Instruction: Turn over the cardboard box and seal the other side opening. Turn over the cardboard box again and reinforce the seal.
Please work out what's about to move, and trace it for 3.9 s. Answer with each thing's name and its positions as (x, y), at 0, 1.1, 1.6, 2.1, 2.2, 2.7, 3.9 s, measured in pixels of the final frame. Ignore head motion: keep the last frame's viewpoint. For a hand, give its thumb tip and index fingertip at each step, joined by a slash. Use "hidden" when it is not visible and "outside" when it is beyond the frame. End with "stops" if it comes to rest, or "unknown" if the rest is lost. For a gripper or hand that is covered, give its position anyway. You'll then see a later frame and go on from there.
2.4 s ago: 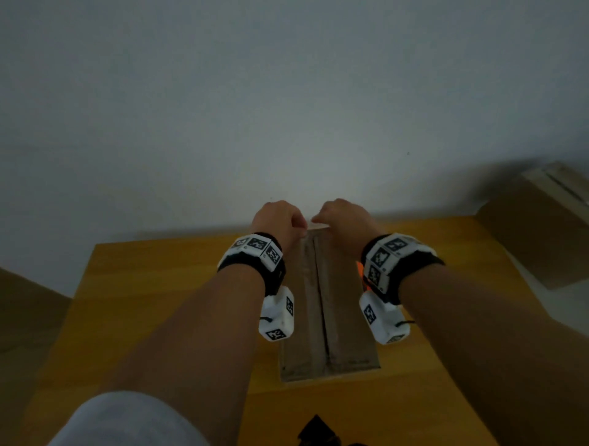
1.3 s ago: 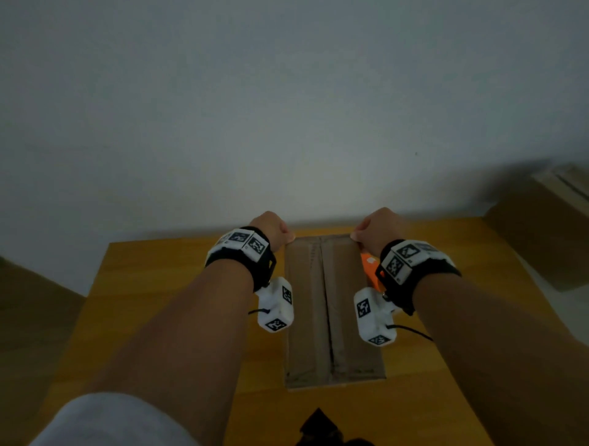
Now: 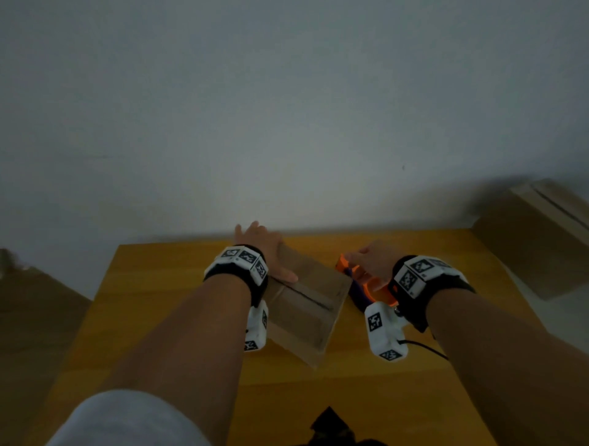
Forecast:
small brown cardboard box: (299, 299) (316, 305) (314, 303) (315, 304) (314, 304) (318, 318) (318, 318)
orange and purple tape dispenser: (363, 284) (363, 284) (361, 282) (362, 277) (368, 275) (370, 210) (342, 224)
left hand: (296, 279)/(277, 241) (300, 265)/(270, 240) (304, 261)/(272, 238) (304, 258)/(275, 239) (305, 252)/(274, 234) (317, 185)/(328, 200) (283, 213)/(290, 218)
right hand: (344, 252)/(350, 271) (332, 253)/(335, 239) (354, 288)/(377, 291) (371, 281)/(382, 290) (387, 272)/(389, 278) (392, 204)/(394, 209) (360, 245)/(363, 223)

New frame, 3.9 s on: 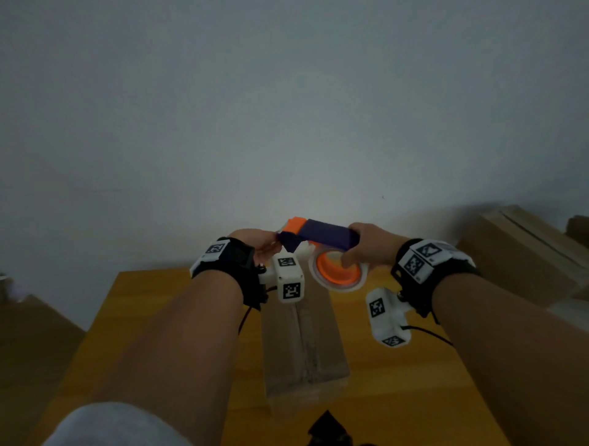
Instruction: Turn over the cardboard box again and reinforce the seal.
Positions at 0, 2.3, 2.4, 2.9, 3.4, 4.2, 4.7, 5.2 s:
small brown cardboard box: (304, 338) (303, 328) (304, 328) (304, 327) (301, 327) (306, 322) stops
orange and purple tape dispenser: (326, 247) (336, 243) (336, 242) (336, 243) (343, 245) (366, 244) (352, 249) (369, 272)
left hand: (273, 238)/(278, 242) (262, 270)/(257, 273) (264, 268)/(254, 273) (295, 262)/(279, 269) (306, 258)/(289, 268) (308, 255)/(299, 269) stops
right hand: (340, 265)/(343, 245) (345, 251)/(355, 233) (346, 251)/(356, 233) (346, 250)/(354, 232) (358, 250)/(361, 238) (386, 246)/(380, 234) (368, 247)/(362, 234) (367, 292)/(391, 277)

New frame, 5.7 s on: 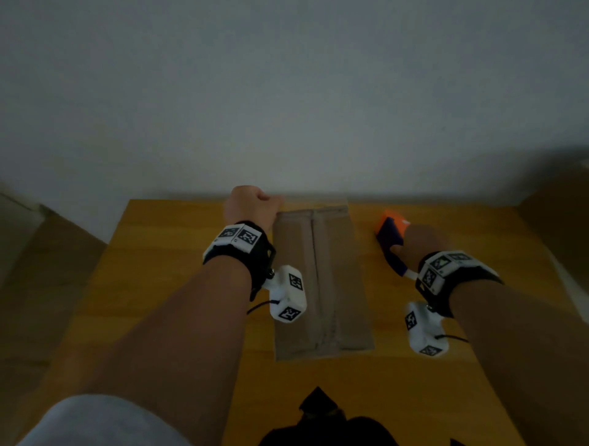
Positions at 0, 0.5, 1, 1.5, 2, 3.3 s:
small brown cardboard box: (319, 279) (319, 279) (321, 282) (321, 285) (318, 285) (294, 258)
orange and purple tape dispenser: (394, 240) (378, 247) (369, 254) stops
left hand: (283, 193)/(276, 210) (261, 201)/(260, 213) (294, 206)/(295, 207) (295, 208)/(293, 213) (290, 208)/(277, 214) (248, 213)/(226, 235)
right hand: (392, 245)/(408, 238) (379, 267)/(391, 243) (336, 192)/(327, 189) (328, 209)/(331, 210) (343, 211)/(359, 221) (352, 219)/(370, 249)

